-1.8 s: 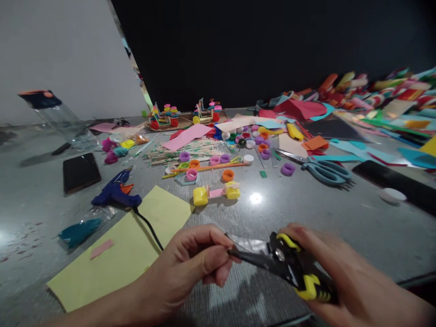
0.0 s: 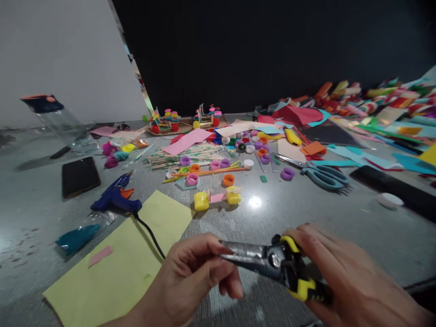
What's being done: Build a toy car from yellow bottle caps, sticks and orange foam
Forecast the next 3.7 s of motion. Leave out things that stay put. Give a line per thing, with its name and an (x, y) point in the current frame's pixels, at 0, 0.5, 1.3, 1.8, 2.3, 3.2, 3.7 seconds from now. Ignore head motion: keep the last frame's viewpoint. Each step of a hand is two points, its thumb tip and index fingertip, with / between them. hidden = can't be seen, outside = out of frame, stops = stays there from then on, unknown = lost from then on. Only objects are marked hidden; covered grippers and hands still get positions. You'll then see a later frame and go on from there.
black and yellow snips: (287, 265) (287, 263) (322, 206) (319, 205) stops
short wooden stick: hidden hidden (232, 264) (227, 252) (217, 236) (217, 251) (214, 245)
left hand: (239, 257)/(231, 269) (242, 256)/(236, 282) (241, 270)/(237, 275) (230, 250)/(226, 252) (220, 237)/(217, 236) (223, 234)/(222, 253) (222, 236)/(223, 249)
right hand: (307, 282)/(284, 250) (312, 270)/(288, 247) (316, 214)/(320, 204) (256, 265)/(258, 259) (225, 243)/(230, 256) (217, 265)/(209, 237) (215, 261)/(207, 238)

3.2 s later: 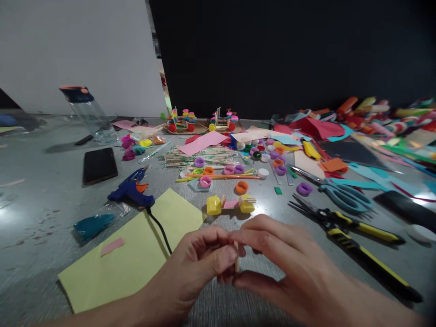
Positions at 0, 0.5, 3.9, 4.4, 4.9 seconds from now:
short wooden stick: (236, 262) (233, 255) hidden (227, 228) (246, 238)
yellow straw: hidden hidden (180, 176) (261, 243) (267, 227)
left hand: (245, 245)/(240, 264) (244, 247)/(241, 260) (180, 179)/(176, 178) (253, 253)/(244, 258) (258, 225)/(249, 237)

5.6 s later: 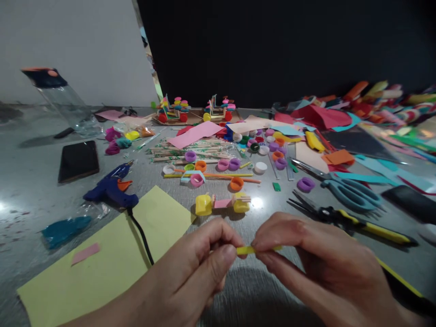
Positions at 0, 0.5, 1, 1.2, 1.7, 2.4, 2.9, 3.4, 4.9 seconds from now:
black and yellow snips: (347, 224) (347, 224) (347, 224) (347, 224) (347, 224) (347, 224) (347, 224) (354, 235) (341, 287)
yellow straw: (255, 249) (251, 250) (248, 247) (248, 248) (247, 249) (252, 246) (243, 257) (252, 251) (246, 241)
left hand: (241, 238)/(241, 259) (243, 244)/(236, 267) (242, 249)/(238, 264) (239, 247)/(241, 260) (238, 234)/(236, 250) (241, 244)/(230, 253) (244, 258)/(238, 266) (240, 253)/(228, 276) (240, 256)/(226, 266)
right hand: (264, 250)/(256, 260) (263, 250)/(255, 259) (259, 249)/(250, 257) (259, 248)/(251, 254) (250, 245)/(250, 260) (255, 247)/(250, 254) (258, 266)/(247, 261) (338, 245)/(345, 229) (345, 307)/(324, 246)

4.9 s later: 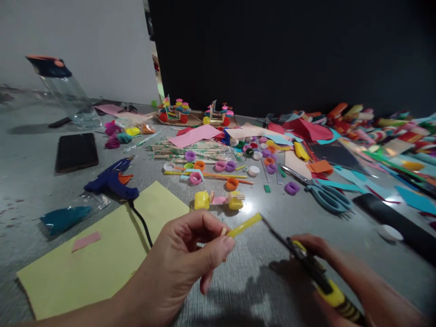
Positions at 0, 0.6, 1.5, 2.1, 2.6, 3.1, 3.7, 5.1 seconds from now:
black and yellow snips: (317, 272) (281, 263) (281, 263) hidden hidden hidden (273, 264) (286, 262)
yellow straw: (244, 226) (239, 216) (238, 216) (239, 217) (239, 219) (232, 218) hidden (215, 249)
small yellow straw piece: hidden hidden hidden hidden hidden hidden (220, 234) (231, 274)
left hand: (239, 237)/(226, 247) (234, 231)/(219, 247) (234, 237)/(220, 246) (233, 237)/(219, 245) (231, 241)/(218, 244) (230, 234)/(219, 247) (231, 241)/(221, 247) (229, 223)/(225, 243)
right hand: (320, 291)/(306, 239) (278, 290)/(258, 243) (282, 288)/(260, 248) unknown

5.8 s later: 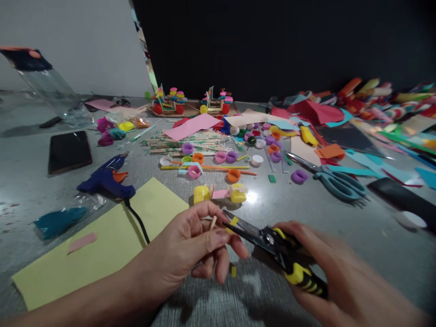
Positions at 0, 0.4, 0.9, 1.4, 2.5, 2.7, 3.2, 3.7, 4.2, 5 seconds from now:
black and yellow snips: (286, 254) (286, 253) (282, 250) (277, 251) (316, 219) (320, 223) stops
yellow straw: (231, 227) (231, 226) (230, 226) (228, 228) (209, 227) stops
small yellow straw piece: (234, 271) (234, 271) (234, 271) (234, 271) (234, 271) (234, 271) (234, 250) (233, 230) (231, 231) (226, 233)
left hand: (239, 230)/(227, 226) (237, 231)/(226, 229) (239, 230)/(229, 233) (233, 233)/(231, 238) (203, 213)/(203, 221) (166, 231)/(164, 229) (171, 230)/(161, 245) (205, 242)/(214, 239) (207, 247)/(217, 215) (191, 233)/(201, 239)
right hand: (297, 274)/(273, 234) (296, 274)/(274, 240) (295, 268)/(274, 246) (289, 261)/(279, 256) (308, 230)/(309, 207) (293, 247)/(282, 236) (247, 272)/(242, 284) (239, 242)/(238, 251) (211, 242)/(215, 260) (287, 146)/(283, 150)

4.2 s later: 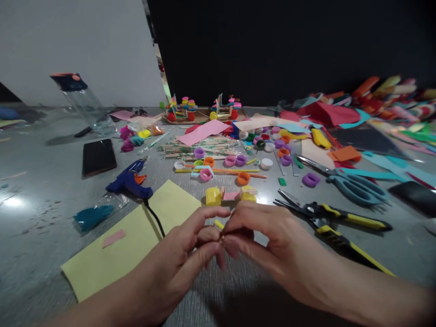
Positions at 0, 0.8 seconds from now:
left hand: (221, 242)/(230, 214) (206, 229)/(215, 235)
right hand: (225, 237)/(229, 253) (297, 149)/(294, 152)

